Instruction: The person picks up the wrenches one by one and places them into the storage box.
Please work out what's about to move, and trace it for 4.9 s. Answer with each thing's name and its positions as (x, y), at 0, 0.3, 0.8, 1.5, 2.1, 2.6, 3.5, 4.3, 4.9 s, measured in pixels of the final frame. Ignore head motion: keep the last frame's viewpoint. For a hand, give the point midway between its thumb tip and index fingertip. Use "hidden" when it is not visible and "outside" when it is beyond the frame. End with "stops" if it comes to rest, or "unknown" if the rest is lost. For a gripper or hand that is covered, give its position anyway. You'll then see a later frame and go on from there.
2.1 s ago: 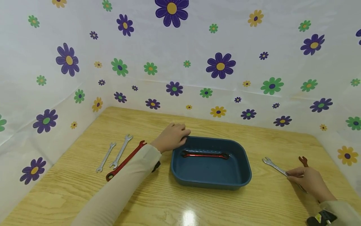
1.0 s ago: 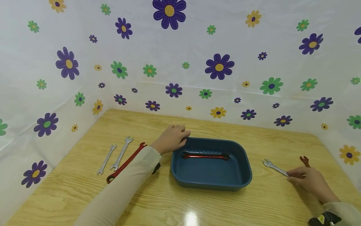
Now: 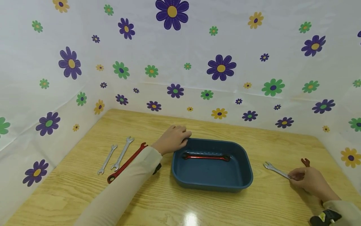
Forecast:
silver open-end wrench: (287, 176) (288, 176) (289, 175) (287, 155) (277, 140) (261, 132) (225, 128) (210, 143) (207, 151)
right hand: (276, 175) (277, 175) (278, 174) (276, 156) (268, 142) (253, 135) (222, 131) (208, 143) (204, 151)

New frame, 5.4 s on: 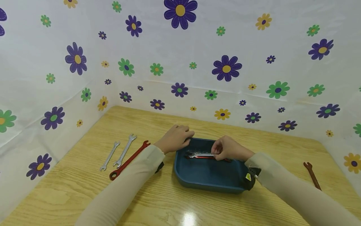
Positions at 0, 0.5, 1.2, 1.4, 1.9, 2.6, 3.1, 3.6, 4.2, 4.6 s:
silver open-end wrench: (210, 155) (209, 157) (206, 160) stops
right hand: (206, 154) (204, 156) (201, 157) (202, 158) (202, 160) (202, 161) (200, 158) (202, 149) (219, 133) (238, 126)

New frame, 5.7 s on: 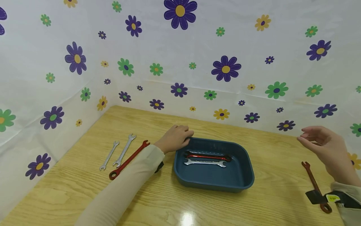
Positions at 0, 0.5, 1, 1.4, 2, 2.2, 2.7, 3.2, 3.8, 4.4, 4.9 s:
right hand: (286, 134) (297, 143) (298, 154) (303, 163) (303, 170) (301, 172) (299, 177) (299, 179) (297, 179) (298, 184) (298, 183)

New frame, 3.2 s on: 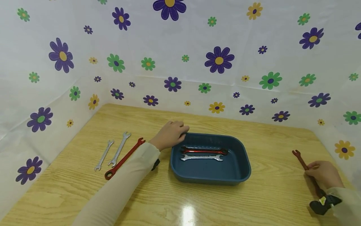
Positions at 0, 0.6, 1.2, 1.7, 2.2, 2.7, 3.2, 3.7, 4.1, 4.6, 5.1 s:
red combination wrench: (308, 171) (307, 171) (307, 171) (307, 172) (307, 173) (309, 169) (312, 162) (307, 148) (300, 141) (284, 137) (267, 135)
right hand: (293, 167) (292, 168) (293, 172) (293, 171) (294, 170) (295, 167) (297, 161) (291, 149) (285, 142) (274, 139) (258, 138)

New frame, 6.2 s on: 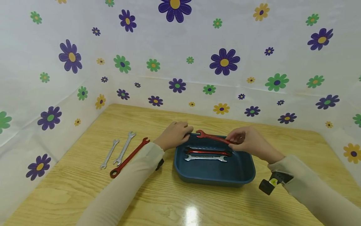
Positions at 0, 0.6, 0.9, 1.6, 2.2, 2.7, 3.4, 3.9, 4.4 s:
red combination wrench: (224, 141) (215, 149) (212, 153) (209, 160) (208, 163) stops
right hand: (220, 142) (212, 149) (209, 152) (207, 158) (205, 161) stops

